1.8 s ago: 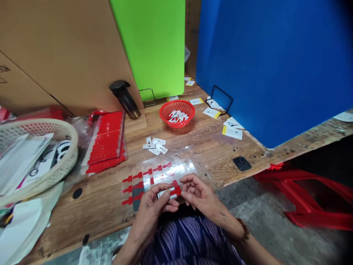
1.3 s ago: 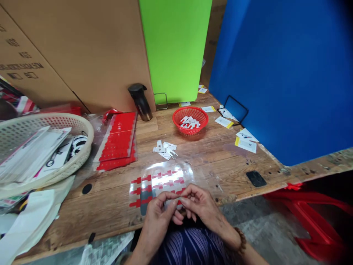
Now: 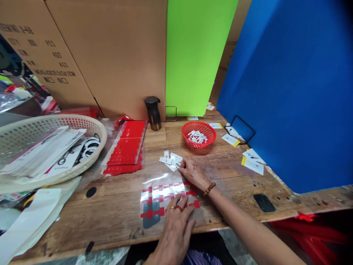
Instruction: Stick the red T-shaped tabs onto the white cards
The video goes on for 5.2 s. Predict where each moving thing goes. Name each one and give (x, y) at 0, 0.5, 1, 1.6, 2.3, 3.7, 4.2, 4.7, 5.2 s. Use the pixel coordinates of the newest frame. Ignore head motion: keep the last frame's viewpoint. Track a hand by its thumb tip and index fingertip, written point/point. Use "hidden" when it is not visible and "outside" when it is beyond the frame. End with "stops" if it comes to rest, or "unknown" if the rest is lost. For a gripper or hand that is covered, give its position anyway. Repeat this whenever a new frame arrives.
small white card: (179, 165) (177, 188) (187, 211) (185, 211) (183, 193) (184, 200) (187, 211) stops
red T-shaped tab: hidden hidden hidden hidden (193, 205) (199, 209) (193, 211) stops
left hand: (188, 219)/(195, 206) (179, 197)/(174, 187) (193, 212)/(189, 213) (191, 209)/(186, 212) (188, 192)/(183, 190) (189, 202)/(185, 194) (194, 217)/(188, 204) (191, 217)/(188, 204) (195, 211)/(188, 205)
right hand: (182, 169)/(183, 168) (188, 189)/(188, 191) (197, 217)/(193, 210) (201, 218)/(195, 198) (200, 202)/(196, 204) (205, 209)/(207, 213) (199, 211)/(201, 214) stops

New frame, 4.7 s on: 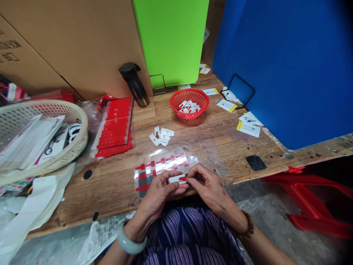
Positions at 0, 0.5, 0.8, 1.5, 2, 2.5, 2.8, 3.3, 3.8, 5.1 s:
small white card: (178, 180) (176, 179) (175, 177) (175, 179) (175, 180) (174, 181) (175, 181) (177, 182) (196, 113) hidden
red T-shaped tab: (183, 179) (182, 179) (181, 176) (182, 178) (181, 178) (182, 180) (183, 178) (185, 183) (199, 117) hidden
left hand: (182, 184)/(180, 173) (184, 179)/(180, 174) (182, 176)/(177, 172) (182, 179)/(177, 173) (182, 180)/(177, 174) (181, 181)/(175, 176) (183, 181)/(177, 175) (185, 182)/(180, 178) (171, 169)/(167, 165) (170, 168)/(169, 166)
right hand: (190, 178)/(191, 181) (189, 178)/(189, 181) (187, 179)/(187, 182) (188, 176)/(187, 179) (187, 177)/(185, 178) (194, 169)/(193, 161) (184, 181)/(185, 175) (185, 176)/(187, 185) (199, 120)/(197, 126) (167, 133)/(173, 133)

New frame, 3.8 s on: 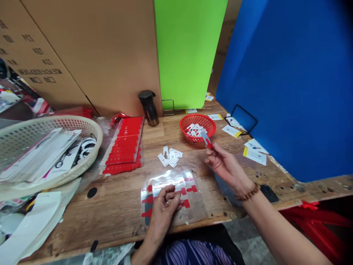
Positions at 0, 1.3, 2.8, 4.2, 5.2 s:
small white card: hidden (176, 162) (191, 213) (178, 185) (180, 197)
red T-shaped tab: hidden hidden hidden (190, 191) (196, 198)
left hand: (182, 195)/(175, 188) (180, 194)/(177, 190) (194, 212)/(192, 219) (182, 188)/(179, 184) (187, 203)/(182, 194)
right hand: (210, 146)/(207, 152) (177, 156)/(183, 156) (198, 212)/(190, 196) (197, 191)/(195, 195) (199, 198)/(202, 199)

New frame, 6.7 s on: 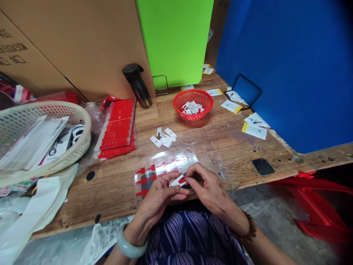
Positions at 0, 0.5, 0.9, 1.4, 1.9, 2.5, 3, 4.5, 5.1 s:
small white card: (178, 181) (177, 180) (175, 178) (176, 180) (176, 181) (176, 181) (176, 181) (189, 120) hidden
left hand: (185, 187)/(182, 175) (186, 185)/(182, 175) (184, 180)/(179, 173) (184, 182)/(179, 174) (185, 181)/(180, 175) (184, 182)/(180, 175) (182, 183)/(179, 176) (172, 172)/(170, 168) (171, 171)/(171, 169)
right hand: (189, 178)/(189, 180) (188, 177)/(188, 180) (187, 179)/(186, 183) (190, 175)/(187, 179) (189, 175)/(187, 178) (190, 173)/(187, 170) (184, 169)/(184, 179) (187, 127)/(189, 127) (175, 143)/(174, 144)

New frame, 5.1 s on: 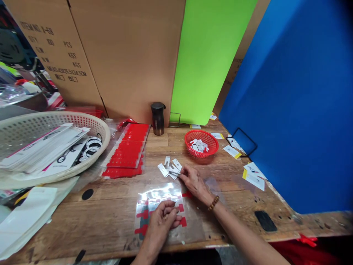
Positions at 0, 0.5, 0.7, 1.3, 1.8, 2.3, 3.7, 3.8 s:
small white card: (175, 172) (177, 207) (177, 208) (177, 199) (176, 186) (177, 186) (184, 212) (184, 212)
red T-shaped tab: (186, 195) (186, 195) (186, 195) (187, 194) (188, 195) (193, 198) (189, 212) (188, 212)
left hand: (178, 206)/(175, 204) (178, 212)/(173, 211) (178, 216)/(173, 210) (174, 196)/(171, 198) (179, 189)/(176, 182) (178, 191)/(176, 184) (185, 217)/(183, 206) (186, 216)/(183, 206)
right hand: (183, 176)/(183, 177) (192, 209)/(189, 213) (198, 198)/(194, 197) (193, 193)/(191, 196) (193, 194)/(191, 198) (196, 198)/(196, 201) (195, 212)/(194, 216) (195, 212)/(195, 216)

